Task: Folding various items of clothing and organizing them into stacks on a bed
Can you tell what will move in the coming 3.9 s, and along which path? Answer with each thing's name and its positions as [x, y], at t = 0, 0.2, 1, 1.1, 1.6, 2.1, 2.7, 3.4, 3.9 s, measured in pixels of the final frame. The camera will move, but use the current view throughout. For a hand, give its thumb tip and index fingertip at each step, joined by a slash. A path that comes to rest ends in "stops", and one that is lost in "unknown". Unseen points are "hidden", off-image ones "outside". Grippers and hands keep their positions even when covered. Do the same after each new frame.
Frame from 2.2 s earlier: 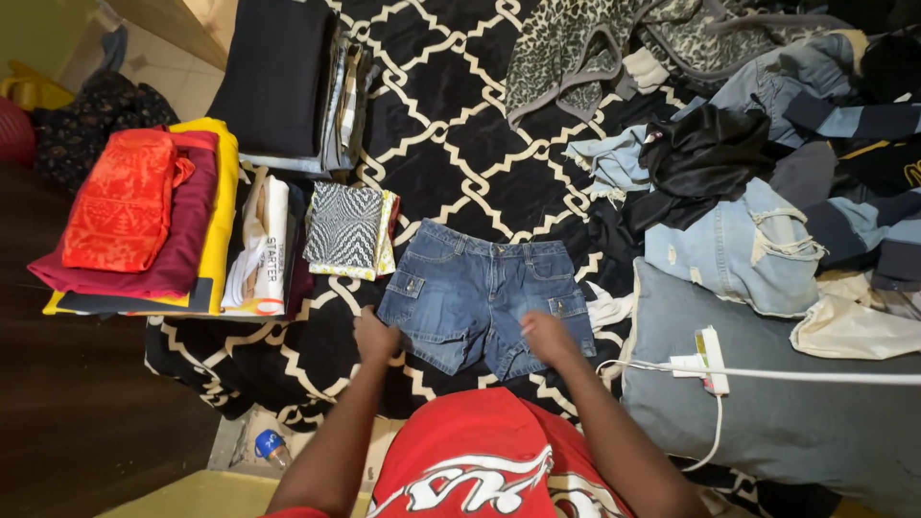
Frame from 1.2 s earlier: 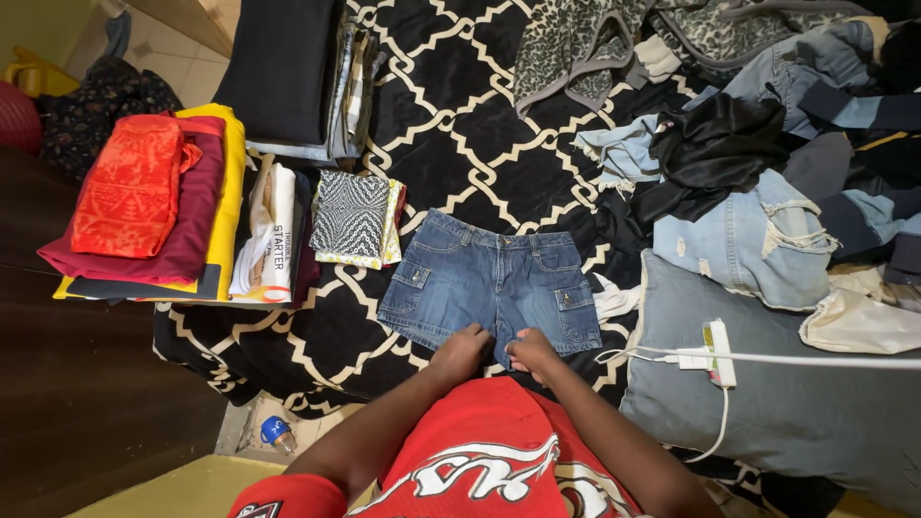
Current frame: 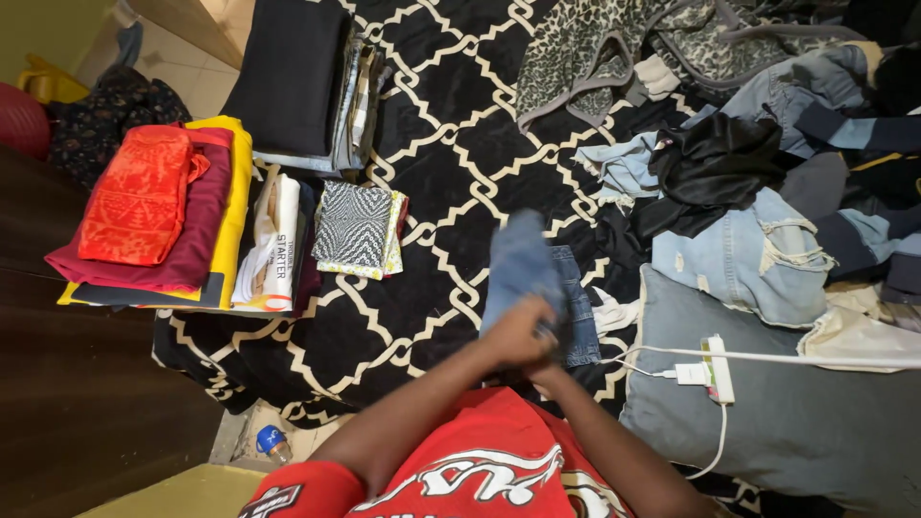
blue denim cargo shorts: [532, 283] [543, 300] [545, 306] [542, 305] [538, 299] [528, 310] [504, 251] [494, 319] [495, 316]
left hand: [547, 337]/[549, 319] [562, 363]/[560, 354] [512, 345]/[504, 338] [509, 344]/[501, 336] [508, 318]/[493, 317] [505, 318]/[500, 305] [469, 230]/[465, 241] [461, 361]/[451, 334] [486, 326]/[473, 308]
right hand: [495, 358]/[496, 343] [531, 366]/[536, 361] [580, 344]/[596, 338] [575, 358]/[597, 355] [551, 302]/[544, 314] [549, 307]/[571, 296] [548, 246]/[553, 236] [531, 367]/[552, 351] [535, 349]/[542, 332]

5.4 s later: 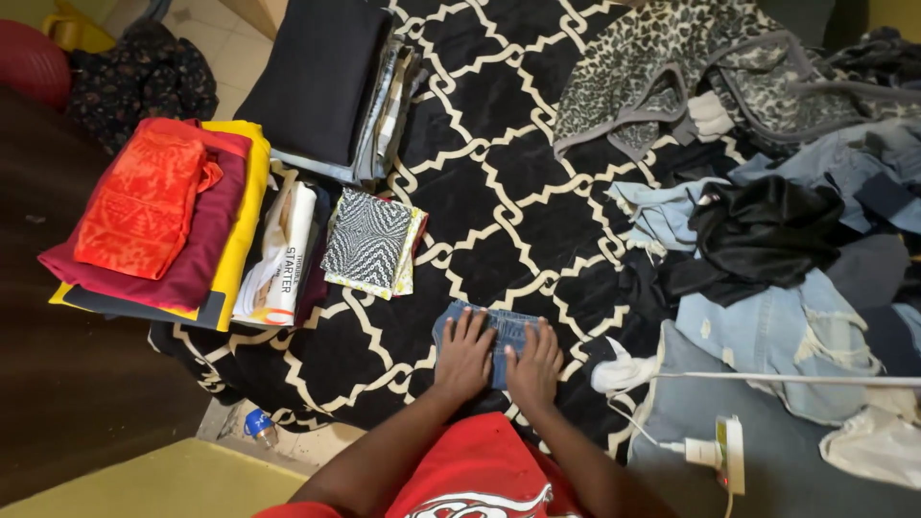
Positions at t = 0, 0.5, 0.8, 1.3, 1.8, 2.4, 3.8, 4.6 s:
blue denim cargo shorts: [499, 342] [503, 344] [497, 354] [460, 343] [431, 364] [371, 244] stops
left hand: [487, 353]/[493, 330] [483, 334]/[484, 307] [465, 346]/[430, 324] [427, 353]/[434, 339] [414, 372]/[416, 345] [371, 273]/[370, 267] [373, 286]/[378, 286] [406, 241]/[377, 207]
right hand: [511, 349]/[530, 326] [524, 341]/[556, 322] [528, 361]/[526, 353] [525, 336]/[529, 325] [532, 385]/[526, 385] [533, 398]/[525, 399] [534, 402]/[527, 399] [539, 410]/[533, 408]

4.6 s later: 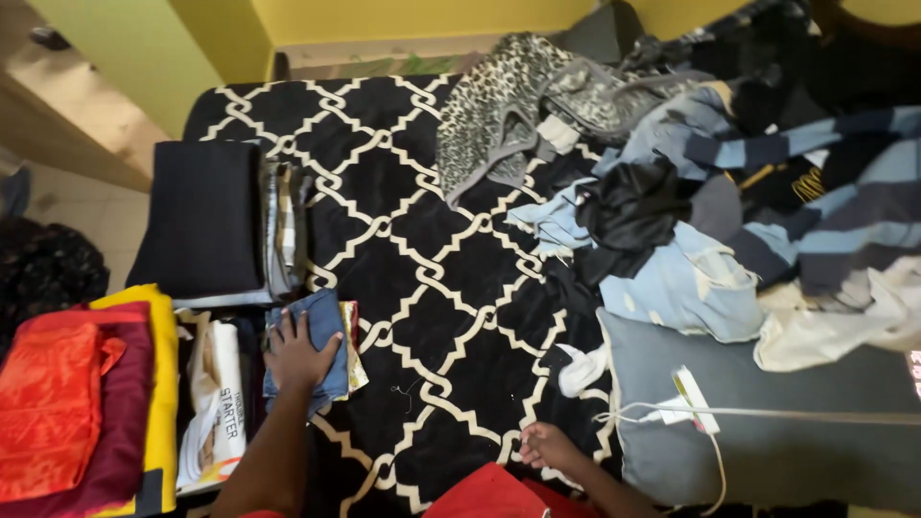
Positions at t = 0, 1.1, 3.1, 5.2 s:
left hand: [341, 336]/[302, 316] [430, 440]/[437, 441] unknown
right hand: [529, 442]/[523, 443] [593, 475]/[589, 483] [739, 232]/[747, 220] unknown

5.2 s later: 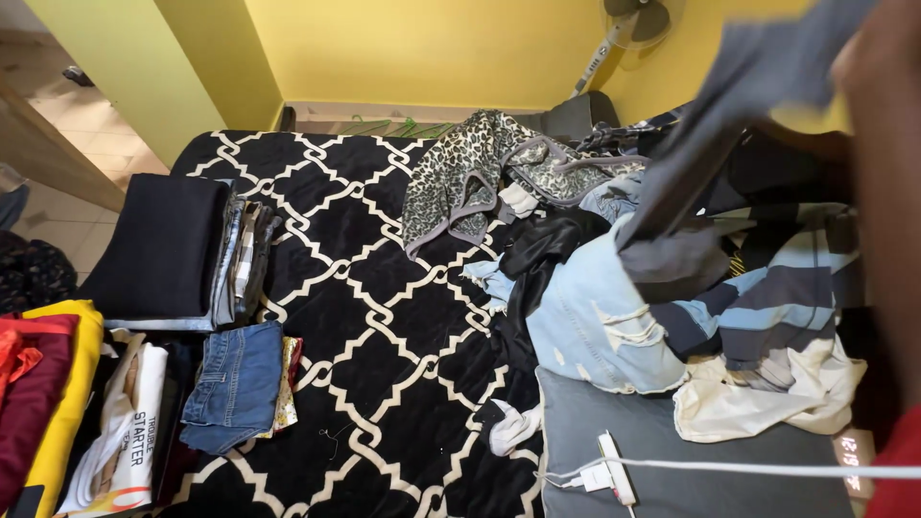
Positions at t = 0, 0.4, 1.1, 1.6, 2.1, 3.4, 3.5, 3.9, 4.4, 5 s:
gray cargo pants: hidden [677, 204] [553, 315] [551, 318] [441, 360] [411, 460] [409, 462] [406, 456] [403, 451] [388, 424]

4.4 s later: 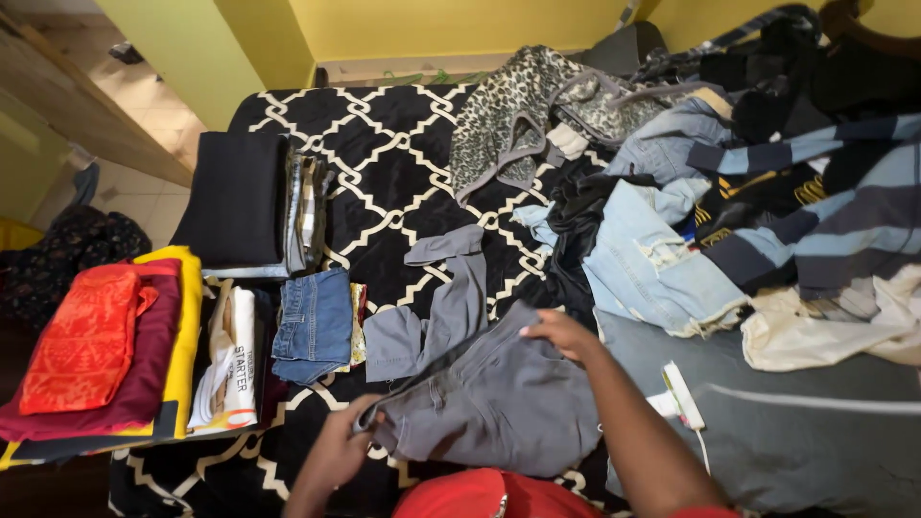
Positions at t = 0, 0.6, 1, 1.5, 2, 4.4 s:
gray cargo pants: [482, 386] [482, 353] [474, 343] [449, 333] [513, 267] [510, 100]
left hand: [374, 424]/[394, 402] [342, 360]/[338, 347] [424, 317]/[413, 308] [482, 346]/[495, 324] [503, 379]/[495, 391] [238, 12]/[272, 17]
right hand: [523, 332]/[520, 324] [628, 304]/[614, 287] [510, 292]/[523, 288] [487, 334]/[500, 296] [585, 223]/[601, 202] unknown

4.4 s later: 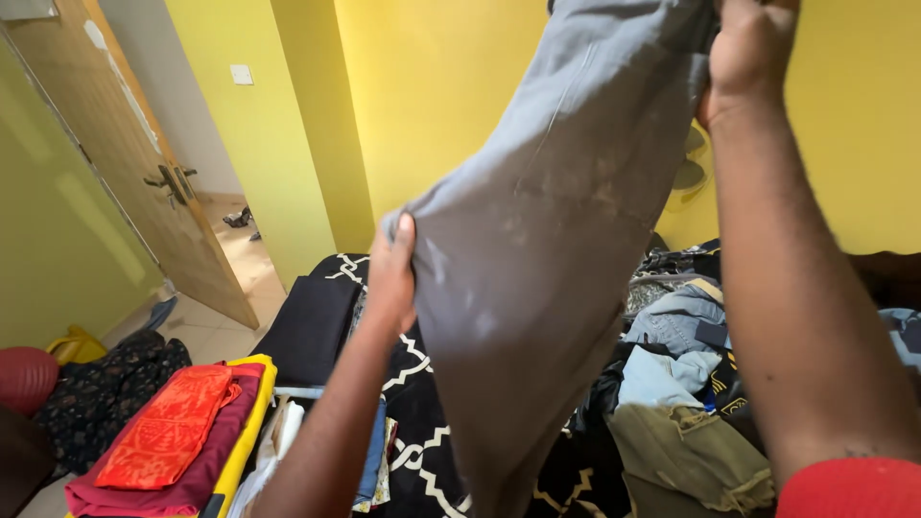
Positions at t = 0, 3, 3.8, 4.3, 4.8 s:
gray cargo pants: [540, 273] [473, 415] [480, 426] [477, 459] [476, 459]
left hand: [408, 217]/[418, 219] outside outside outside outside
right hand: outside [535, 459]/[530, 474] outside outside outside

